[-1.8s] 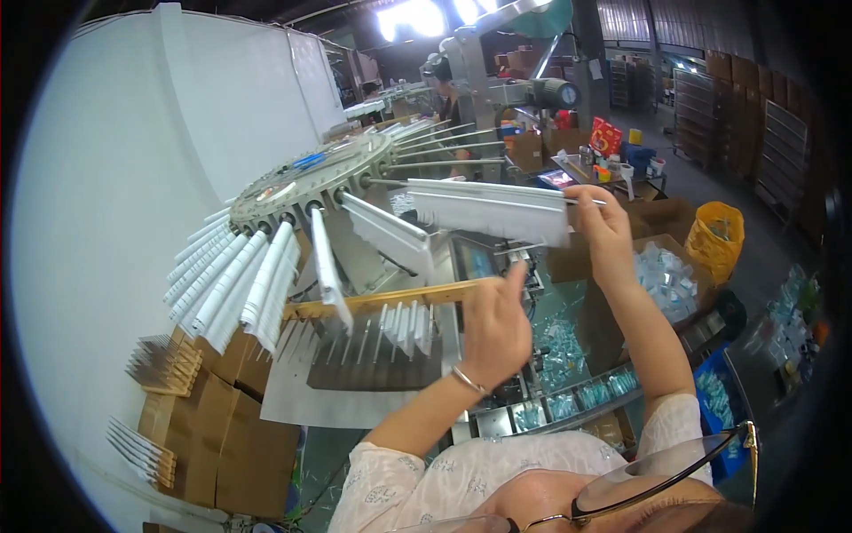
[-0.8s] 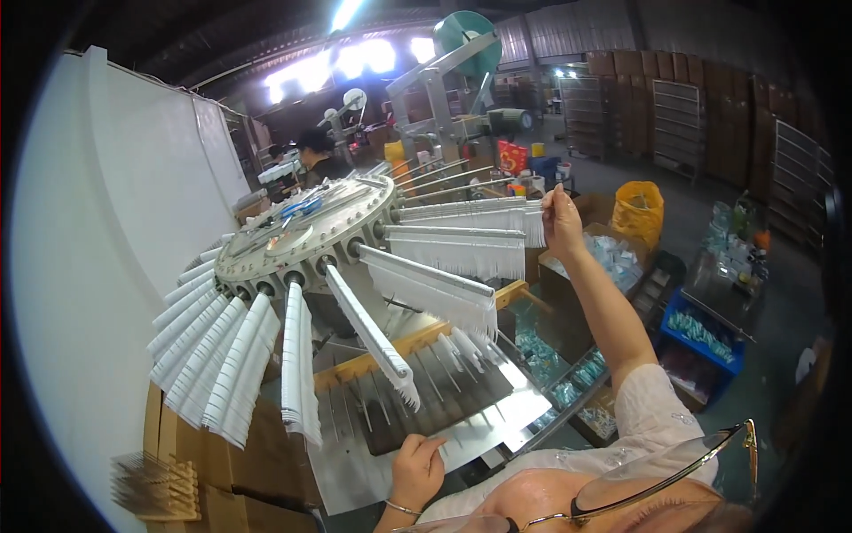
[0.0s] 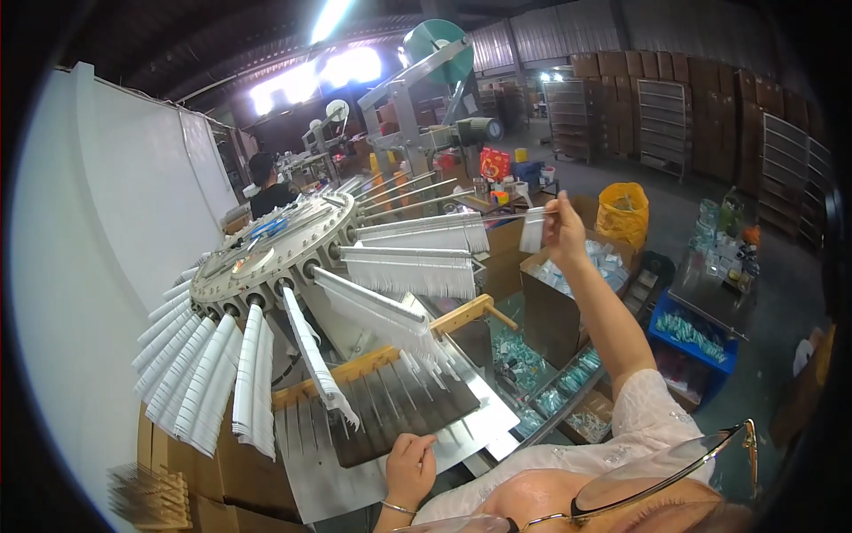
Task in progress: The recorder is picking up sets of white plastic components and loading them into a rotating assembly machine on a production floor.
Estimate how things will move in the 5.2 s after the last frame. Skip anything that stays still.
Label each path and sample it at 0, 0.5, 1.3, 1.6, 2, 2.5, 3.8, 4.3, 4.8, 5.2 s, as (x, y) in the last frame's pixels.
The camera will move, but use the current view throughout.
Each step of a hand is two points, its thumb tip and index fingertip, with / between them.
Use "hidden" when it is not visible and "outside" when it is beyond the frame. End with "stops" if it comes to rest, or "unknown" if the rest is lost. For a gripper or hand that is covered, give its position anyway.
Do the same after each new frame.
metal transfer rod: (490, 220) (552, 332) (496, 461) (490, 395) (495, 438) (469, 440) (486, 407) (556, 429) (578, 331) (564, 272)
bunch of white plastic components: (429, 364) (429, 364) (429, 364) (429, 364) (429, 364) (429, 364) (475, 389) (555, 432) (566, 346) (549, 268)
left hand: (430, 450)/(435, 442) (407, 415)/(405, 403) (489, 464)/(489, 479) (490, 403)/(505, 405) (426, 401)/(429, 412) (413, 372)/(423, 365) (437, 349)/(443, 348) (478, 398)/(482, 401) (520, 388)/(525, 401) (583, 314)/(589, 314)
right hand: (567, 192)/(553, 209) (646, 308)/(628, 316) (571, 405)/(559, 399) (485, 482)/(483, 465) (544, 489)/(537, 482) (500, 473)/(492, 466) (529, 448)/(525, 439) (658, 428)/(654, 423) (640, 264)/(632, 256) (586, 329)/(589, 321)

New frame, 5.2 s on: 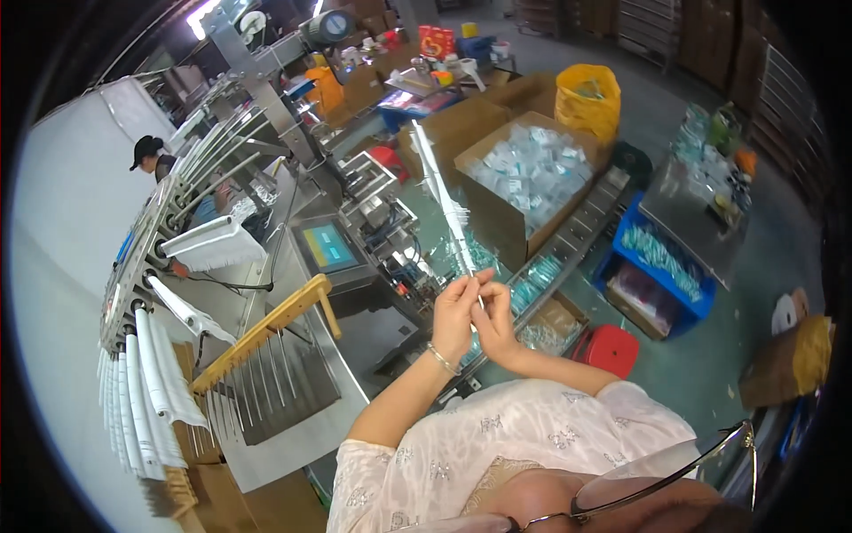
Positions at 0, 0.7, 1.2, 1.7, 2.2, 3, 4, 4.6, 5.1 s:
metal transfer rod: (449, 216) (495, 226) (478, 216) (431, 208) (430, 202) (429, 190) (256, 157) (244, 170) (248, 168)
bunch of white plastic components: (443, 197) (491, 240) (480, 237) (438, 228) (433, 221) (436, 207) (262, 181) (245, 191) (242, 187)
left hand: (475, 279)/(488, 274) (387, 226)/(391, 210) (377, 238)/(379, 227) (323, 245)/(329, 238) (324, 242)/(329, 235) (334, 226)/(329, 216) (384, 272)/(379, 236) (339, 405)/(339, 399) (363, 410)/(364, 406)
right hand: (477, 302)/(483, 290) (605, 217)/(594, 217) (579, 173)/(571, 176) (530, 166)/(529, 165) (527, 153)/(519, 149) (531, 140)/(524, 138) (328, 109)/(317, 117) (330, 97)/(316, 115) (323, 107)/(322, 131)

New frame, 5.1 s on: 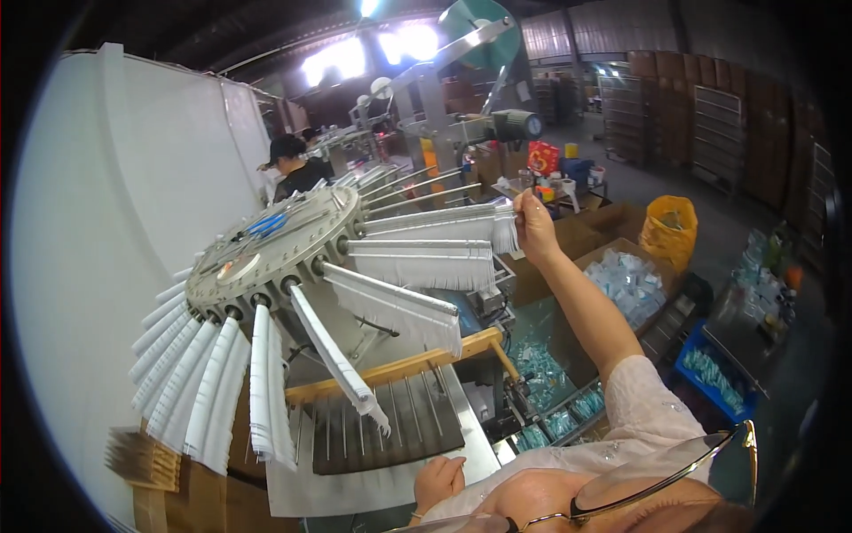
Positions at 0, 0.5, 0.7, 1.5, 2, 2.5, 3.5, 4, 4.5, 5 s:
metal transfer rod: (443, 215) (447, 214) (466, 214) (530, 207) (502, 354) (471, 361) (474, 362) (472, 359) (493, 361) (499, 364)
left hand: (460, 466)/(465, 462) (454, 464)/(458, 460) (447, 467)/(452, 462) (415, 469)/(417, 460) (472, 419)/(459, 385) (445, 447)/(431, 420) (445, 446)/(434, 420) (443, 450)/(429, 423) (454, 444)/(447, 414) (460, 444)/(453, 415)
right hand: (531, 191)/(520, 210) (538, 189)/(525, 208) (559, 184)/(548, 199) (614, 183)/(604, 194) (561, 256)/(551, 285) (482, 228)/(480, 229) (487, 228)/(485, 233) (507, 266)/(508, 274) (540, 302)/(538, 306) (547, 309)/(542, 312)

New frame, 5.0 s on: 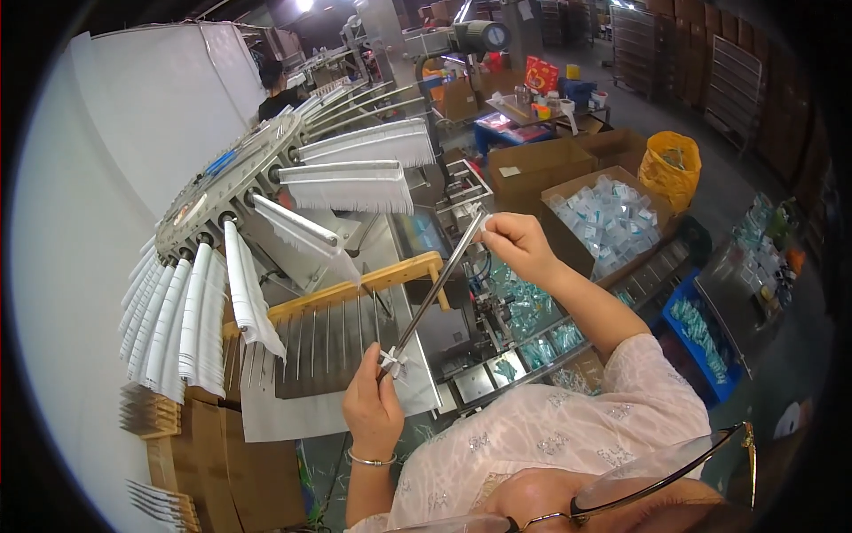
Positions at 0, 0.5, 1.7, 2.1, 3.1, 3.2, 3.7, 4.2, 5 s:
metal transfer rod: (431, 293) (432, 378) (319, 370) stops
wooden rack with metal pins: (335, 292) (335, 292) (306, 280) (197, 433) (155, 441) (155, 441) (155, 441) hidden hidden
wooden pin rack with white components: hidden hidden hidden (166, 503) (157, 491) (155, 488) (140, 460) (144, 465) (236, 379)
left hand: (385, 376)/(373, 346) (370, 423)/(363, 404) (208, 347)/(212, 326) (171, 442)/(170, 436) outside outside (205, 524)/(200, 521) (142, 493)/(138, 490) (194, 419)/(203, 417)
right hand: (487, 237)/(483, 239) (497, 347)/(489, 348) (427, 256)/(429, 229) (266, 428)/(256, 412) (196, 484)/(205, 491) (195, 490)/(200, 493) (189, 463)/(190, 459) (218, 475)/(219, 468) (401, 311)/(406, 308)

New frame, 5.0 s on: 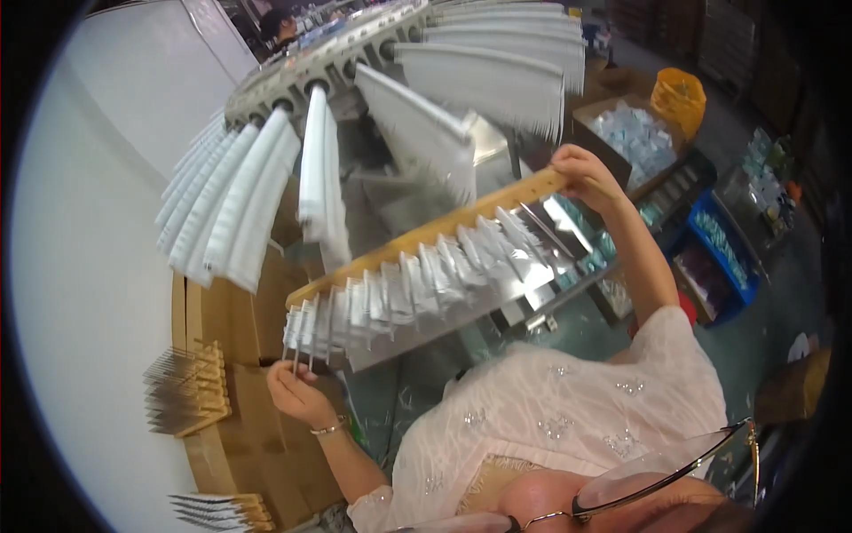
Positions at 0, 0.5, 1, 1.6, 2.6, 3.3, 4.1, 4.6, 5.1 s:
metal transfer rod: (466, 249) (466, 249) (466, 249) (466, 249) (526, 280) (428, 320) (316, 353) (338, 370) (369, 371)
wooden pin rack with white components: (426, 233) (457, 186) (433, 170) (430, 181) stops
bunch of white plastic components: (304, 328) (349, 275) (348, 265) (347, 256) (350, 255) (350, 255) (350, 255) (401, 329) (419, 346)
left hand: (279, 367)/(291, 363) (321, 312)/(332, 310) (310, 266)/(313, 262) (347, 285)/(350, 278) (462, 316)/(479, 291) (463, 361)/(481, 312) (363, 240)/(376, 233) (368, 228)/(370, 233) (385, 273)/(394, 260)
right hand: (560, 164)/(559, 165) (579, 130)/(573, 134) (578, 105)/(567, 107) (582, 119)/(563, 116) (584, 260)/(585, 252) (448, 392)/(445, 389) (400, 392)/(383, 381) (431, 424)/(415, 414) (453, 438)/(441, 431)

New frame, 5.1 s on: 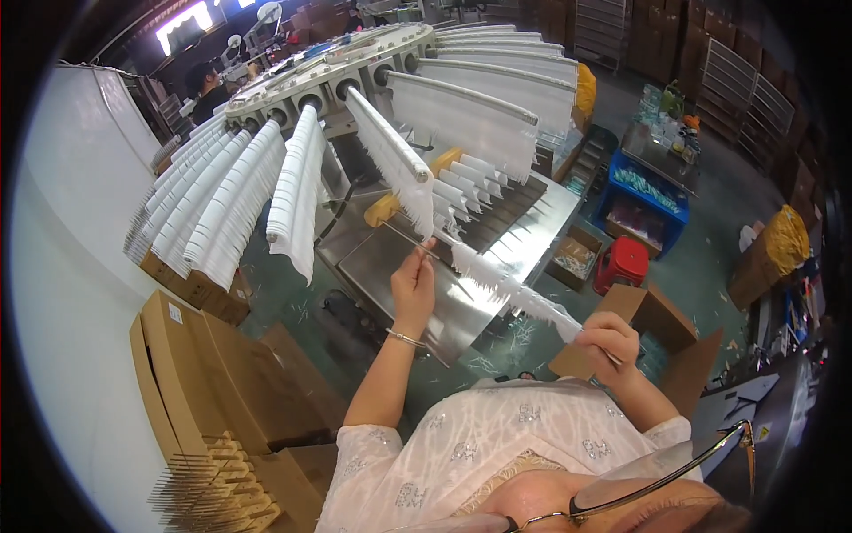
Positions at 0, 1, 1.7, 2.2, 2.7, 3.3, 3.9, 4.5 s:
metal transfer rod: (524, 296) (545, 274) (608, 263) (656, 205) (670, 254) (685, 248) (676, 238) (644, 163)
bunch of white plastic components: (513, 290) (540, 289) (583, 260) (633, 191) (646, 277) (653, 262) (651, 252) (630, 187)
left hand: (431, 257)/(432, 244) (464, 283)/(461, 238) (542, 301)/(538, 316) (638, 275)/(644, 277) (644, 234)/(652, 227) (600, 192)/(611, 183) (590, 204)/(596, 193) (588, 166)/(590, 162)
right hand: (587, 342)/(581, 336) (639, 307)/(631, 302) (699, 247)/(701, 241) (643, 283)/(644, 276) (697, 306)/(696, 299) (732, 303)/(726, 298) (733, 261)/(725, 258) (682, 164)/(679, 165)

